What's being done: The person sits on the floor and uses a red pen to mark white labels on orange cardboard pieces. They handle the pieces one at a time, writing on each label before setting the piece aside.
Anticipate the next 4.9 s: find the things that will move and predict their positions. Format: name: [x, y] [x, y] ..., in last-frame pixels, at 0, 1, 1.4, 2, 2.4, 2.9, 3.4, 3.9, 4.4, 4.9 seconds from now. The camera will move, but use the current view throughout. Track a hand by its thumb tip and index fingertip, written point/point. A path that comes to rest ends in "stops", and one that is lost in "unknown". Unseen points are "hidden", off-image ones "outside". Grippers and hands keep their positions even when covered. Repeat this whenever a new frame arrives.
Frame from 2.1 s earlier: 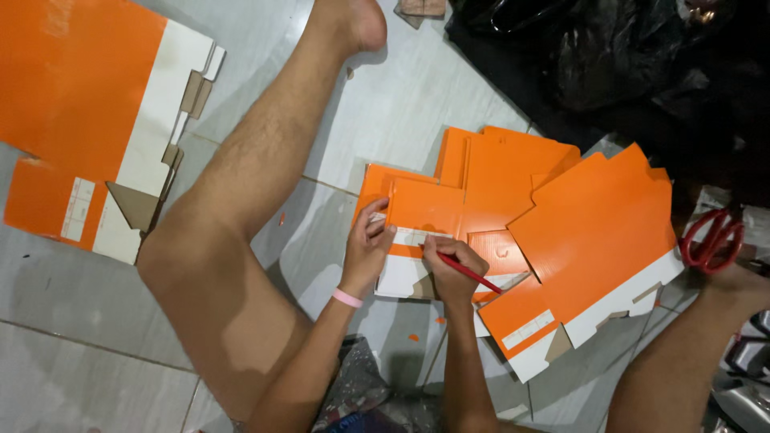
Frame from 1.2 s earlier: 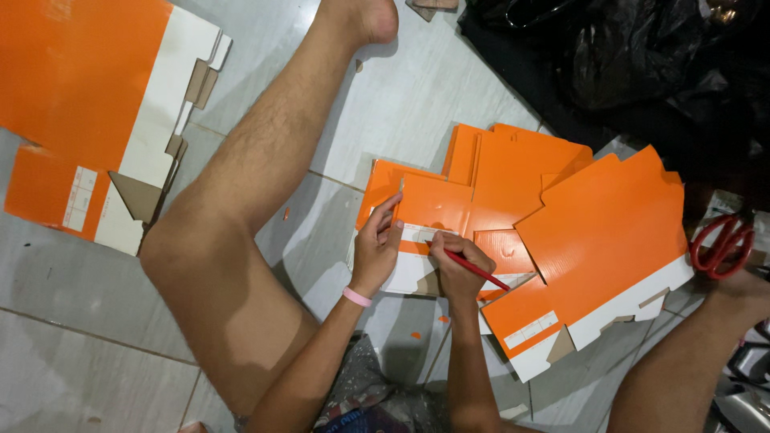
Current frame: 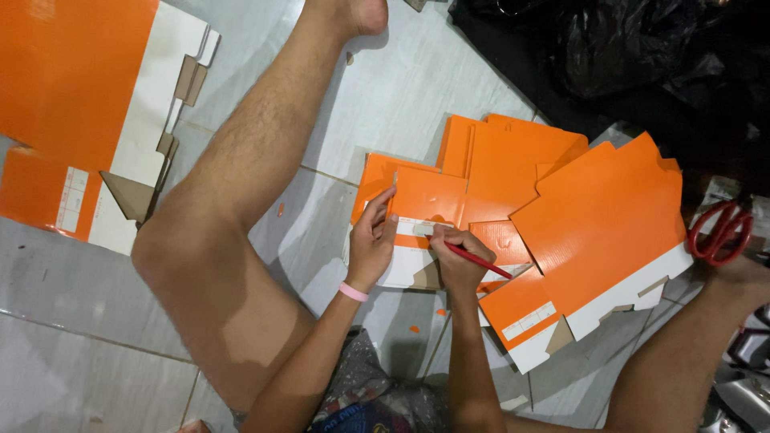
red pen: [473, 259] [470, 259] [474, 259] [490, 262] [495, 265] [495, 264] [510, 295] [464, 269] stops
orange and white flat cardboard box: [464, 207] [464, 207] [463, 207] [466, 206] [465, 209] [462, 209] [518, 223] stops
left hand: [397, 216]/[394, 189] [395, 215]/[392, 188] [394, 215]/[392, 188] [400, 214]/[397, 187] [399, 217]/[397, 190] [394, 221]/[397, 193] [443, 255]/[396, 206] [404, 219]/[390, 188] stops
right hand: [438, 228]/[440, 241] [436, 227]/[439, 240] [436, 227]/[440, 242] [457, 230]/[459, 242] [460, 232]/[462, 246] [462, 233]/[465, 248] [477, 260]/[479, 274] [427, 239]/[432, 249] stops

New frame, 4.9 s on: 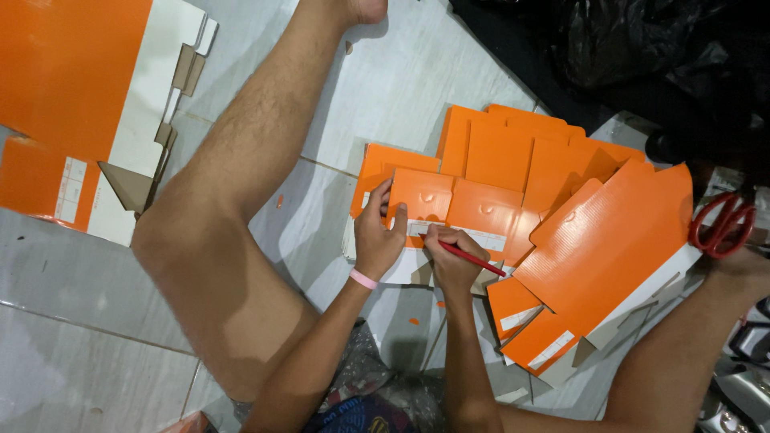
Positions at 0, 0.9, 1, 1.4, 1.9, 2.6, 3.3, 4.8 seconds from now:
red pen: [467, 257] [469, 260] [469, 259] [470, 259] [475, 261] [480, 273] [485, 273] [502, 304]
orange and white flat cardboard box: [450, 197] [452, 201] [452, 200] [454, 201] [453, 202] [456, 206] [456, 208] [466, 231]
left hand: [403, 205]/[393, 179] [405, 209]/[395, 183] [405, 209]/[394, 183] [405, 210]/[394, 184] [405, 211]/[395, 183] [410, 217]/[397, 188] [411, 220]/[396, 189] [397, 249]/[372, 210]
right hand: [432, 226]/[435, 237] [436, 230]/[438, 242] [436, 230]/[438, 243] [436, 232]/[438, 244] [437, 231]/[440, 245] [453, 240]/[455, 252] [456, 240]/[457, 255] [498, 257]/[493, 247]

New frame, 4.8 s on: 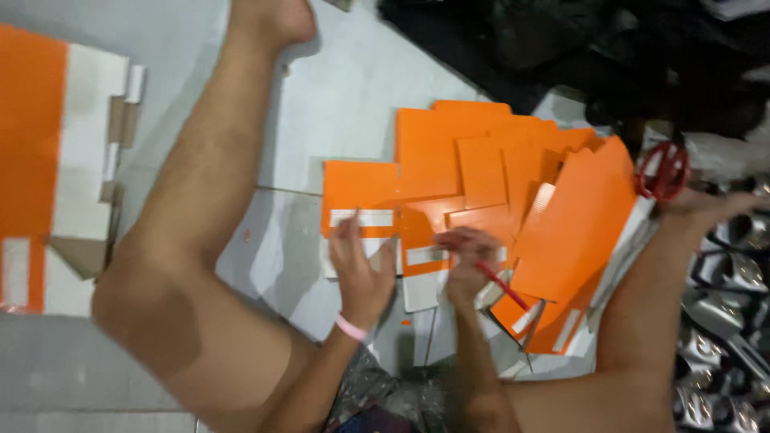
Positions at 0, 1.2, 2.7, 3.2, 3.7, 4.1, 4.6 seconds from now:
red pen: [491, 275] hidden hidden [602, 284] [557, 269] [523, 258] [484, 245]
orange and white flat cardboard box: [577, 241] [605, 279] [535, 259] [551, 217] outside outside outside
orange and white flat cardboard box: [445, 216] [485, 229] hidden hidden hidden hidden hidden
orange and white flat cardboard box: [391, 186] [391, 186] [391, 186] [391, 186] [391, 186] [391, 186] [455, 183]
left hand: [386, 247]/[355, 216] [514, 330]/[470, 281] [426, 322]/[416, 298] [403, 251]/[384, 232] outside outside [367, 229]/[314, 188]
right hand: [478, 234]/[472, 226] [615, 285]/[608, 278] [607, 289]/[602, 278] [590, 259]/[636, 240] [567, 135]/[588, 104] [482, 180]/[489, 165] [443, 234]/[450, 228]

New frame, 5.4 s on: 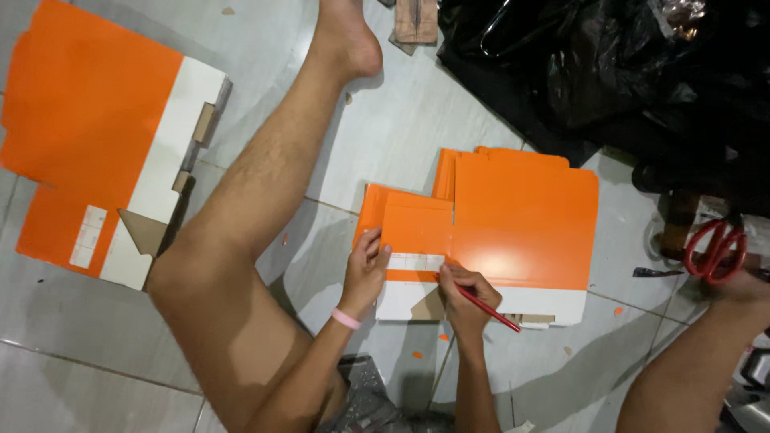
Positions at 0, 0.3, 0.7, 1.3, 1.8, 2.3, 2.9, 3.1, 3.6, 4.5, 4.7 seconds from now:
red pen: [482, 306] [462, 293] [461, 289] [464, 290] [474, 291] [472, 292] [472, 290] [468, 290] [470, 290] [492, 289] [492, 291]
orange and white flat cardboard box: [499, 241] [505, 235] [506, 234] [505, 236] [505, 237] [504, 238] [504, 239] [504, 238] [505, 238] [513, 232] [512, 236]
right hand: [446, 270]/[450, 281] [426, 261]/[429, 268] [427, 256]/[431, 266] [429, 258]/[432, 269] [434, 259]/[438, 272] [436, 260]/[437, 273] [435, 261]/[438, 273] [436, 261]/[438, 272] [436, 261]/[439, 274] [458, 258]/[460, 272] [457, 261]/[463, 275]

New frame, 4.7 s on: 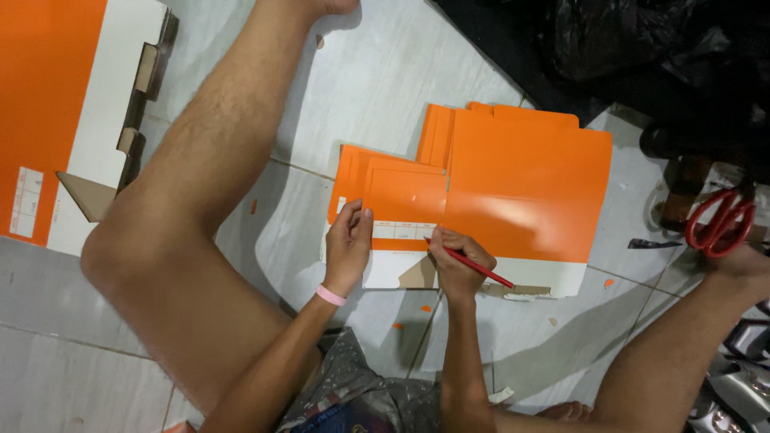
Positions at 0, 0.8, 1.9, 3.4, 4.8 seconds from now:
red pen: [473, 265] [502, 290] [461, 293] [441, 264] [446, 265]
orange and white flat cardboard box: [497, 206] [508, 241] [544, 255] stops
orange and white flat cardboard box: hidden [396, 191] [428, 206] stops
left hand: [369, 213]/[371, 203] [384, 237]/[361, 204] [371, 226]/[366, 207] stops
right hand: [437, 231]/[442, 246] [475, 248]/[474, 265] [422, 253]/[426, 267] [402, 236]/[406, 247] [408, 239]/[412, 252]

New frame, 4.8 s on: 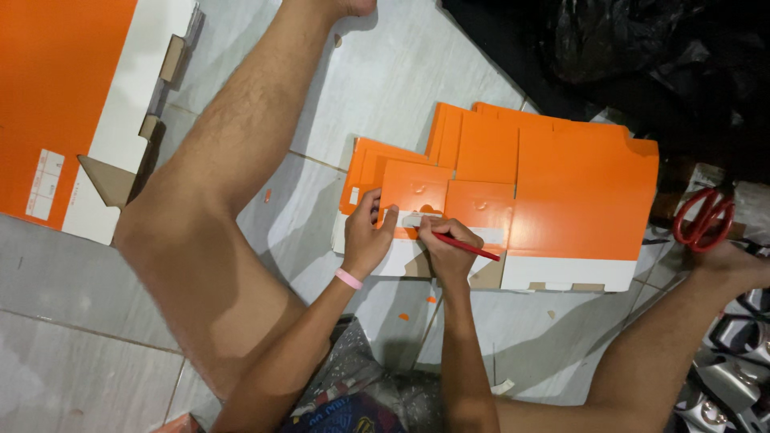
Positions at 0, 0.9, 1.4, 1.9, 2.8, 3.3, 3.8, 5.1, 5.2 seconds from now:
red pen: [461, 244] [476, 254] [473, 256] [474, 256] [446, 247] [442, 234] stops
orange and white flat cardboard box: [444, 190] [445, 191] [445, 192] [445, 193] [490, 205] stops
left hand: [395, 208]/[389, 192] [396, 208]/[390, 193] [396, 209]/[390, 193] [396, 210]/[390, 194] [383, 216]/[365, 183] [379, 201]/[352, 171] [377, 199]/[369, 170] stops
right hand: [426, 220]/[429, 232] [441, 225]/[444, 238] [445, 223]/[445, 235] [445, 223]/[447, 239] [412, 216]/[416, 227] [405, 206]/[409, 215] [406, 204]/[409, 214] stops

